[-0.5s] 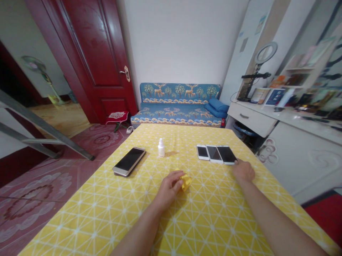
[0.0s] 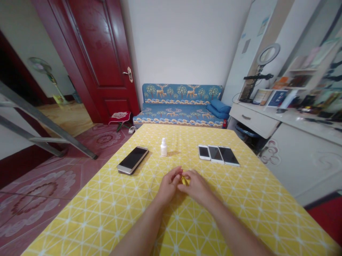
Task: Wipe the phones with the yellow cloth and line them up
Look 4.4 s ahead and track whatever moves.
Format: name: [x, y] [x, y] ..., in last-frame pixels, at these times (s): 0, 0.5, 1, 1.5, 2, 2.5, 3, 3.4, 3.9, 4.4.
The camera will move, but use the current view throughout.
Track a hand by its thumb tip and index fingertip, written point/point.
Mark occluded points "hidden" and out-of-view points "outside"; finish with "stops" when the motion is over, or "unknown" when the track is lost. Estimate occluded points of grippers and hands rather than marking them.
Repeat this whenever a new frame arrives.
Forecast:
yellow cloth: [185, 181] [181, 177] [180, 176] [181, 176] [184, 176] [199, 170] [176, 176] [197, 169] [190, 166] [180, 177]
gold phone: [133, 159] [135, 157] [135, 157] [139, 160] [159, 156] [179, 171] [182, 176] [185, 180] [187, 191] [185, 170]
left hand: [182, 175]/[182, 168] [148, 159]/[146, 150] [139, 162]/[127, 152] [143, 167]/[130, 156] [166, 163]/[162, 159] [174, 169]/[184, 170] unknown
right hand: [182, 183]/[182, 176] [183, 182]/[181, 178] [183, 183]/[181, 178] [183, 182]/[181, 178] [188, 178]/[185, 176] [201, 171]/[200, 168] [179, 184]/[172, 178] [199, 171]/[196, 161] [197, 173]/[189, 166] [183, 185]/[178, 181]

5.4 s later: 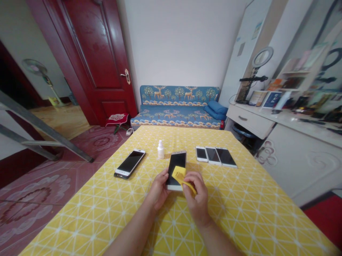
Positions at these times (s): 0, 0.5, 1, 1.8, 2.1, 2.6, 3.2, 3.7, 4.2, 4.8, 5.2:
yellow cloth: [181, 176] [197, 172] [197, 175] [193, 172] [178, 177] [171, 180] [197, 171] [191, 183] [185, 196] [185, 187] [185, 188]
gold phone: [176, 170] [181, 182] [183, 179] [179, 194] [178, 178] [167, 171] [176, 186] [167, 167] [181, 171] [202, 177] [206, 176]
left hand: [172, 173]/[176, 168] [176, 177]/[179, 170] [186, 195]/[183, 168] [179, 178]/[193, 190] [174, 173]/[182, 177] [161, 166]/[174, 164] [170, 173]/[187, 179] [172, 172]/[159, 157] [178, 176]/[171, 162] [177, 177]/[174, 168] [176, 177]/[174, 169]
right hand: [186, 184]/[185, 183] [198, 176]/[199, 174] [198, 176]/[200, 172] [194, 175]/[192, 167] [179, 184]/[175, 175] [177, 190]/[169, 184] [199, 174]/[195, 167] [178, 186]/[173, 178] [185, 177]/[185, 176] [207, 184]/[210, 189] [210, 183]/[215, 180]

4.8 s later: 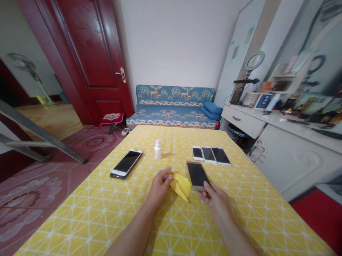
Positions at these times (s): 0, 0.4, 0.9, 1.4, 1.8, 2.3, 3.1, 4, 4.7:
yellow cloth: [182, 186] [182, 186] [182, 186] [182, 186] [182, 187] [175, 183] [178, 183] [186, 179] [165, 184]
gold phone: [198, 176] [202, 175] [199, 172] [200, 177] [205, 179] [208, 173] stops
white phone with pink back: [127, 162] [127, 162] [127, 162] [127, 162] [127, 162] [127, 162] [131, 162] [169, 168] [168, 170]
left hand: [174, 176]/[171, 168] [173, 176]/[171, 168] [174, 176]/[173, 170] [174, 176]/[173, 171] [174, 176]/[173, 171] [167, 172]/[168, 167] [135, 168]/[121, 159] [168, 174]/[170, 166] [166, 170]/[174, 175]
right hand: [203, 182]/[206, 186] [206, 181]/[211, 178] [196, 177]/[196, 168] [189, 169]/[190, 161] [193, 168]/[193, 159] [174, 186]/[173, 174] [172, 196]/[170, 179] [191, 176]/[189, 178] [171, 194]/[165, 194]

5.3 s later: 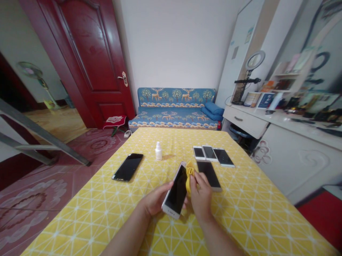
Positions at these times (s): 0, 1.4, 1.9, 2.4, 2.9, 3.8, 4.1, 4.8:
yellow cloth: [190, 177] [178, 181] [187, 179] [193, 180] [196, 178] [173, 183] [171, 183] [176, 190]
white phone with pink back: [177, 190] [167, 170] [178, 183] [180, 184] [177, 188] [173, 171] [167, 171] [169, 169]
left hand: [174, 180]/[187, 192] [165, 171]/[169, 171] [174, 177]/[177, 168] [182, 195]/[184, 175] [175, 180]/[192, 193] [169, 173]/[180, 180] [162, 168]/[177, 171] [170, 174]/[161, 159]
right hand: [193, 177]/[189, 173] [183, 186]/[180, 184] [190, 182]/[188, 178] [196, 181]/[195, 177] [199, 176]/[198, 175] [176, 192]/[170, 182] [181, 192]/[170, 185] [176, 190]/[174, 178]

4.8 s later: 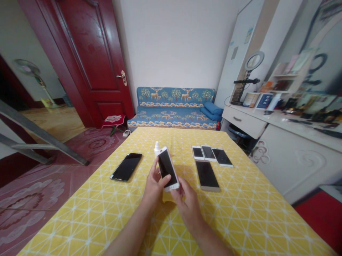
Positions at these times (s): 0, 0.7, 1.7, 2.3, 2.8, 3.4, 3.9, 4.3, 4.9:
yellow cloth: [175, 190] [179, 196] [179, 197] [180, 197] [180, 197] [180, 196] [170, 191] stops
large white phone: [222, 158] [222, 158] [222, 158] [222, 158] [222, 158] [219, 153] stops
white phone with pink back: [167, 169] [220, 180] [225, 178] [220, 176] [218, 175] [221, 176] stops
left hand: [169, 174]/[160, 159] [174, 176]/[171, 165] [179, 179]/[175, 169] [179, 182]/[178, 173] [178, 182]/[179, 175] [178, 181]/[178, 175] [158, 170]/[161, 165] [133, 169]/[123, 160] [138, 176]/[121, 168]
right hand: [174, 190]/[173, 177] [228, 193]/[231, 195] [237, 186]/[232, 186] [213, 184]/[217, 173] [213, 169]/[218, 163] unknown

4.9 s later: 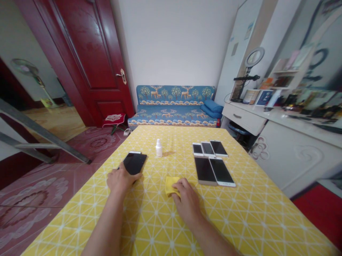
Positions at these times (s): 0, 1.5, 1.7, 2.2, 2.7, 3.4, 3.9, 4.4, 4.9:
yellow cloth: [172, 186] [172, 179] [170, 180] [198, 168] [179, 174] [183, 175] [185, 176] [198, 170] [199, 172]
black phone: [133, 164] [176, 166] [176, 166] [183, 186] [182, 181] [172, 168] [181, 176] [185, 181] [182, 177]
left hand: [141, 172]/[124, 165] [169, 169]/[179, 175] [169, 169]/[178, 177] [179, 178]/[192, 188] [178, 175]/[187, 188] [170, 169]/[172, 167] [178, 175]/[181, 168] [183, 189]/[190, 178] [174, 175]/[191, 176]
right hand: [176, 192]/[171, 190] [175, 188]/[169, 183] [173, 188]/[167, 181] [199, 171]/[195, 162] [182, 183]/[176, 174] [186, 182]/[181, 178] [187, 184]/[183, 178] [199, 173]/[197, 170] [201, 171]/[198, 173]

